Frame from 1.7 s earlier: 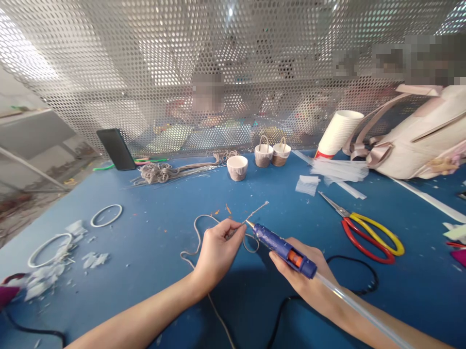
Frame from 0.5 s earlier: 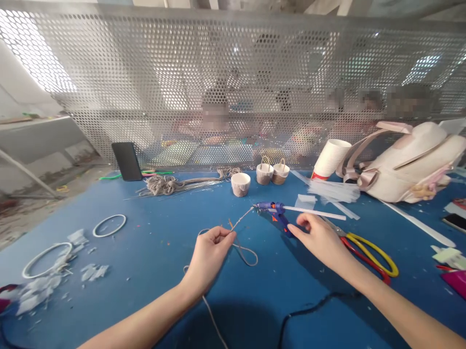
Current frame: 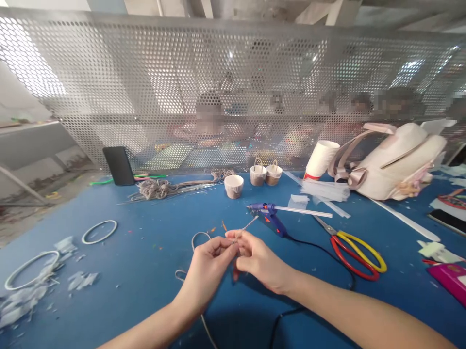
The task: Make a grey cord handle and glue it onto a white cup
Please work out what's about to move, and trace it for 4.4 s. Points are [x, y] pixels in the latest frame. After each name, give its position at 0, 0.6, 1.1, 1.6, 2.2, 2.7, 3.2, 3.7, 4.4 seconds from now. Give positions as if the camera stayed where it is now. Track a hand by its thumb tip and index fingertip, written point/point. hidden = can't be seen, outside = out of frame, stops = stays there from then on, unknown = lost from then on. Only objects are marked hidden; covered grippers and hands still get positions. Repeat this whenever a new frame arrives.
grey cord handle: [240, 233] [233, 241] [234, 242] stops
left hand: [241, 243]/[241, 254] [238, 244]/[232, 245] [236, 243]/[229, 254] [233, 242]/[233, 257] [235, 244]/[229, 258] [237, 245]/[233, 250] [234, 243]/[231, 256] [238, 246]/[233, 251] [235, 243]/[236, 256]
right hand: [236, 265]/[226, 238] [237, 246]/[239, 251] [240, 243]/[242, 250] stops

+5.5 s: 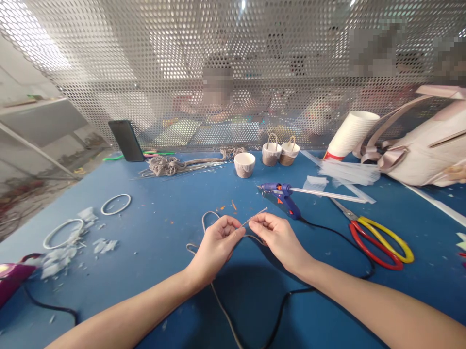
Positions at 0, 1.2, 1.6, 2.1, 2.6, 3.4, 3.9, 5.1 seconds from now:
blue hot glue gun: [282, 193] [282, 193] [282, 193] [282, 193] [282, 193] [282, 193] [282, 193] [271, 225]
grey cord handle: [244, 223] [244, 222] [245, 223] [245, 223] [245, 223] [241, 222] [237, 219] [234, 211]
left hand: [246, 226]/[241, 231] [245, 223]/[239, 233] [245, 226]/[240, 240] [247, 226]/[241, 233] [247, 225]/[241, 237] [241, 225]/[238, 231] [241, 219]/[237, 228] [238, 213]/[233, 221]
right hand: [249, 222]/[248, 227] [249, 223]/[249, 229] [250, 222]/[250, 229] [250, 223]/[250, 231] [249, 223]/[249, 230] [248, 224]/[249, 233] [252, 235]/[253, 242] [264, 234]/[270, 240]

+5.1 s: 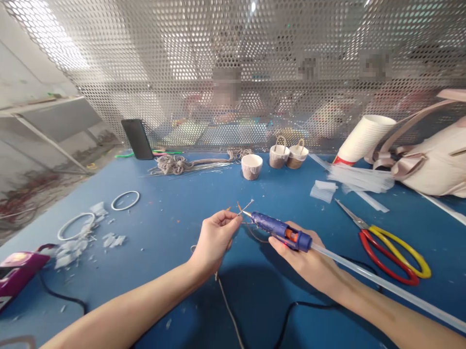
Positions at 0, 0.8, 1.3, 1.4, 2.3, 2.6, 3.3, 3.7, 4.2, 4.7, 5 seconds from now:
blue hot glue gun: [278, 230] [278, 234] [274, 239] [278, 233] [276, 239] [278, 233] [278, 233] [278, 236] [278, 234] [282, 232] [294, 196]
right hand: [271, 238]/[276, 245] [272, 242]/[274, 245] [270, 243]/[272, 244] [272, 240]/[274, 243] [271, 242]/[273, 243] [272, 238]/[275, 243] [273, 238]/[277, 244] [272, 240]/[275, 244] [272, 239]/[275, 245] [273, 236]/[277, 244] [283, 201]/[282, 207]

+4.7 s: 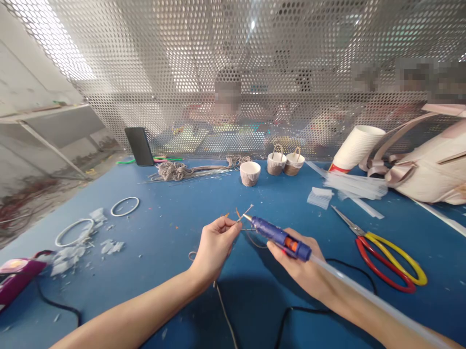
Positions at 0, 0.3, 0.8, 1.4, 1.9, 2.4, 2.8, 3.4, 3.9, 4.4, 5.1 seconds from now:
blue hot glue gun: [279, 237] [290, 202] [290, 207] stops
grey cord handle: [240, 219] [240, 220] [241, 219] [248, 226] stops
left hand: [243, 222]/[237, 233] [244, 221]/[236, 232] [246, 221]/[239, 232] [253, 227]/[245, 235] [249, 227]/[246, 233] [251, 228]/[241, 238] [252, 229]/[250, 244] [250, 229]/[241, 239] [251, 231]/[247, 243] [250, 231]/[243, 239] [249, 231]/[245, 244]
right hand: [271, 242]/[275, 249] [280, 207]/[279, 213] [300, 245]/[315, 255] [253, 229]/[252, 234] [256, 230]/[255, 237] stops

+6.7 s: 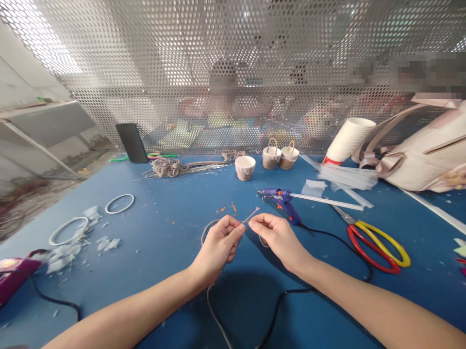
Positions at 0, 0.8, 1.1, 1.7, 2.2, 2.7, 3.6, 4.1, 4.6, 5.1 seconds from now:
left hand: [245, 223]/[238, 233] [247, 225]/[243, 237] [248, 226]/[239, 232] [245, 225]/[240, 235] [248, 226]/[241, 232] [246, 225]/[238, 236] [242, 227]/[242, 225] [246, 232]/[239, 224] [243, 217]/[238, 230] [235, 211]/[236, 227]

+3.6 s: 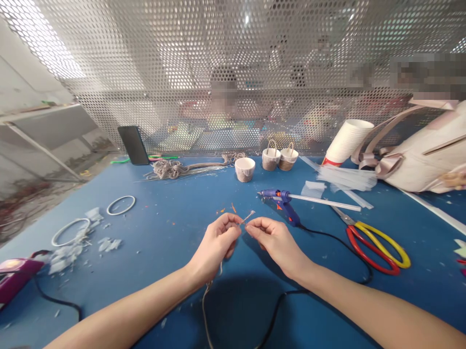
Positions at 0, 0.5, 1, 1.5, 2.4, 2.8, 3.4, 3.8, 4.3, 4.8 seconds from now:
left hand: [242, 228]/[241, 226] [245, 233]/[238, 225] [243, 218]/[238, 231] [234, 212]/[236, 228] [239, 224]/[237, 223] [237, 233]/[235, 223] [241, 223]/[233, 227] [238, 220]/[234, 227] [231, 216]/[225, 231] [234, 218]/[233, 227]

